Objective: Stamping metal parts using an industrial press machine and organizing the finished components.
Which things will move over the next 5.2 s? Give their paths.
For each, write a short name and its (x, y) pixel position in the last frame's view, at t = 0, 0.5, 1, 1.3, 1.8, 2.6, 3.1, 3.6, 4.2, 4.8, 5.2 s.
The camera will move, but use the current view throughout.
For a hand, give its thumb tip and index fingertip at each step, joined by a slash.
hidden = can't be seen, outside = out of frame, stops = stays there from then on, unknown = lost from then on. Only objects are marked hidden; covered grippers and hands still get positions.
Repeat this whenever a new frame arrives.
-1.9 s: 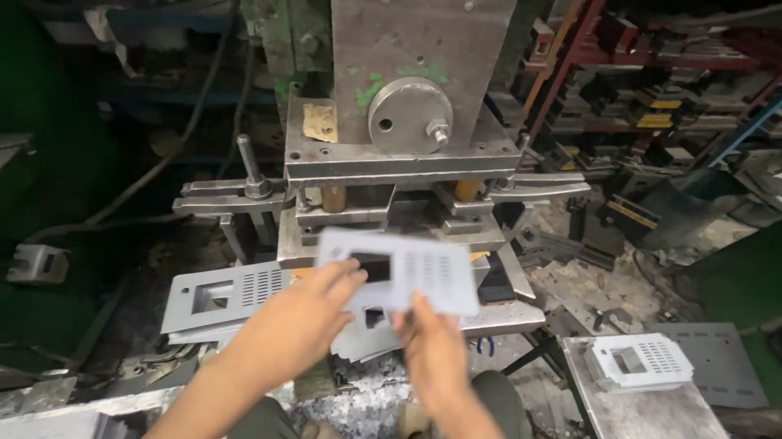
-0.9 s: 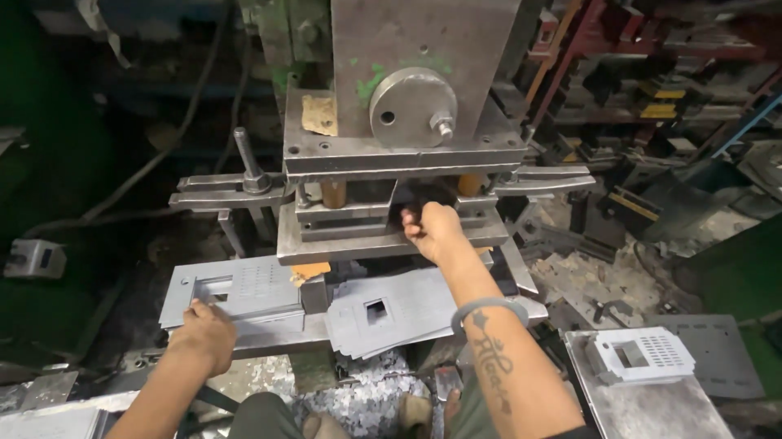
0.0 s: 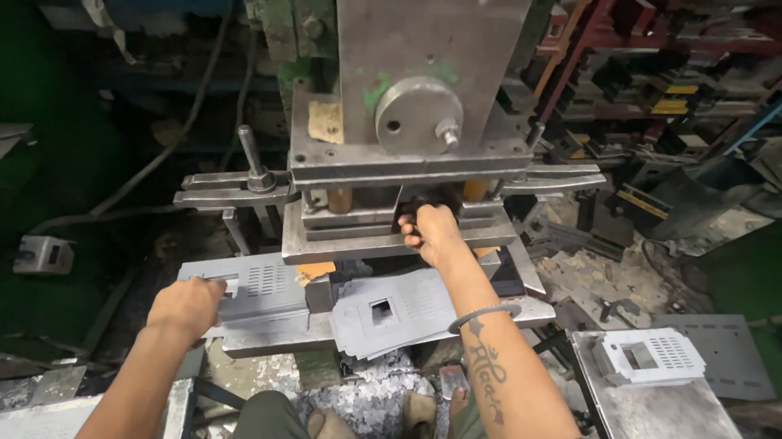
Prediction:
gray slotted metal plate: (429, 200) (429, 197) (400, 307) stops
gray slotted metal plate: (241, 285) (240, 286) (238, 286) (239, 288) (233, 284) (181, 313) (387, 263) (421, 197) (426, 203) stops
left hand: (215, 315)/(212, 297) (211, 316)/(210, 310) (201, 312)/(201, 305) (218, 322)/(212, 309) (205, 310)/(201, 292) (104, 342)/(120, 351) (300, 273)/(317, 273) (284, 280)/(303, 280) (248, 353)/(238, 293) stops
right hand: (415, 210)/(407, 211) (419, 220)/(409, 215) (426, 333)/(415, 346) (393, 358)/(381, 377) (373, 385)/(363, 398) (369, 401)/(363, 410) (378, 321)/(367, 316) (403, 208)/(396, 223) (416, 214)/(409, 211) (416, 212)/(412, 209) (422, 217)/(414, 209)

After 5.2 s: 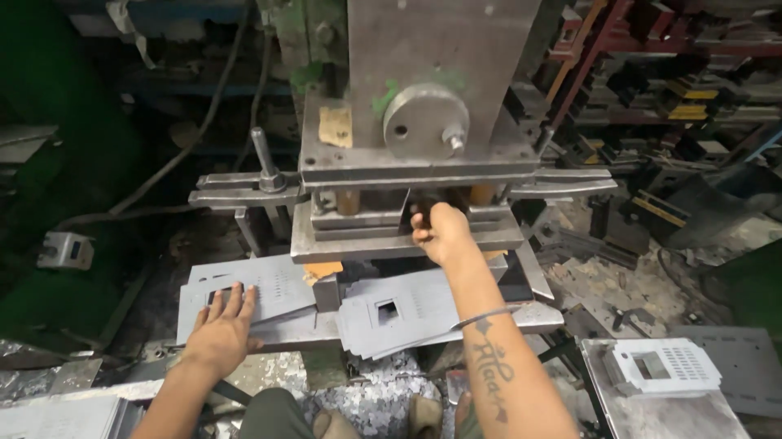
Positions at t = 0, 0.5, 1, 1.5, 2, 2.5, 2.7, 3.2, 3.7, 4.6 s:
gray slotted metal plate: (437, 200) (406, 300) (406, 305) (406, 305) (406, 305) (406, 305) (406, 305) (406, 305) (406, 305) hidden
gray slotted metal plate: (244, 293) (235, 302) (353, 294) (419, 237) (432, 197) (433, 196) (433, 197) (435, 198) (432, 206) (404, 303)
gray slotted metal plate: hidden (246, 285) (246, 285) (246, 285) (246, 285) (246, 285) (246, 285) (246, 285) (246, 285) (215, 319)
left hand: (258, 347)/(247, 291) (202, 313)/(237, 274) (288, 339)/(315, 287) (335, 319)/(314, 269) (259, 342)/(245, 293) (259, 340)/(244, 292) (259, 337)/(244, 291) (232, 330)/(247, 291) (223, 317)/(251, 282) (217, 359)/(223, 319)
right hand: (431, 218)/(423, 210) (447, 335)/(439, 340) (386, 363)/(373, 349) (440, 238)/(437, 240) (418, 210)/(412, 218) (419, 210)/(415, 206) (420, 211)/(415, 209) (423, 212)/(417, 209) (427, 212)/(419, 204) (404, 371)/(397, 377)

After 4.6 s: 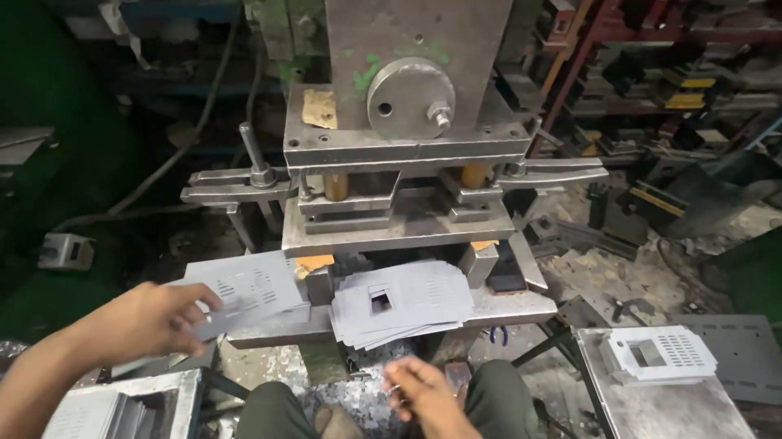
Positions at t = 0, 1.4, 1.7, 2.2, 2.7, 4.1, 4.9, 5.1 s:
gray slotted metal plate: (208, 311) (425, 189) (429, 193) (426, 195) (426, 202) (400, 299) stops
gray slotted metal plate: (248, 278) (248, 278) (248, 278) (248, 278) (248, 278) (312, 355) (429, 200) (431, 192)
left hand: (209, 350)/(216, 311) (243, 325)/(232, 284) (242, 330)/(231, 287) (227, 308)/(234, 284) (224, 305)/(231, 305) (274, 406)/(280, 370) (247, 333)/(239, 291) (253, 332)/(239, 289)
right hand: (398, 365)/(392, 371) (412, 207)/(401, 213) (413, 206)/(409, 203) (414, 201)/(410, 203) (418, 212)/(411, 205) (353, 395)/(350, 386) (416, 218)/(407, 218) (419, 208)/(406, 213)

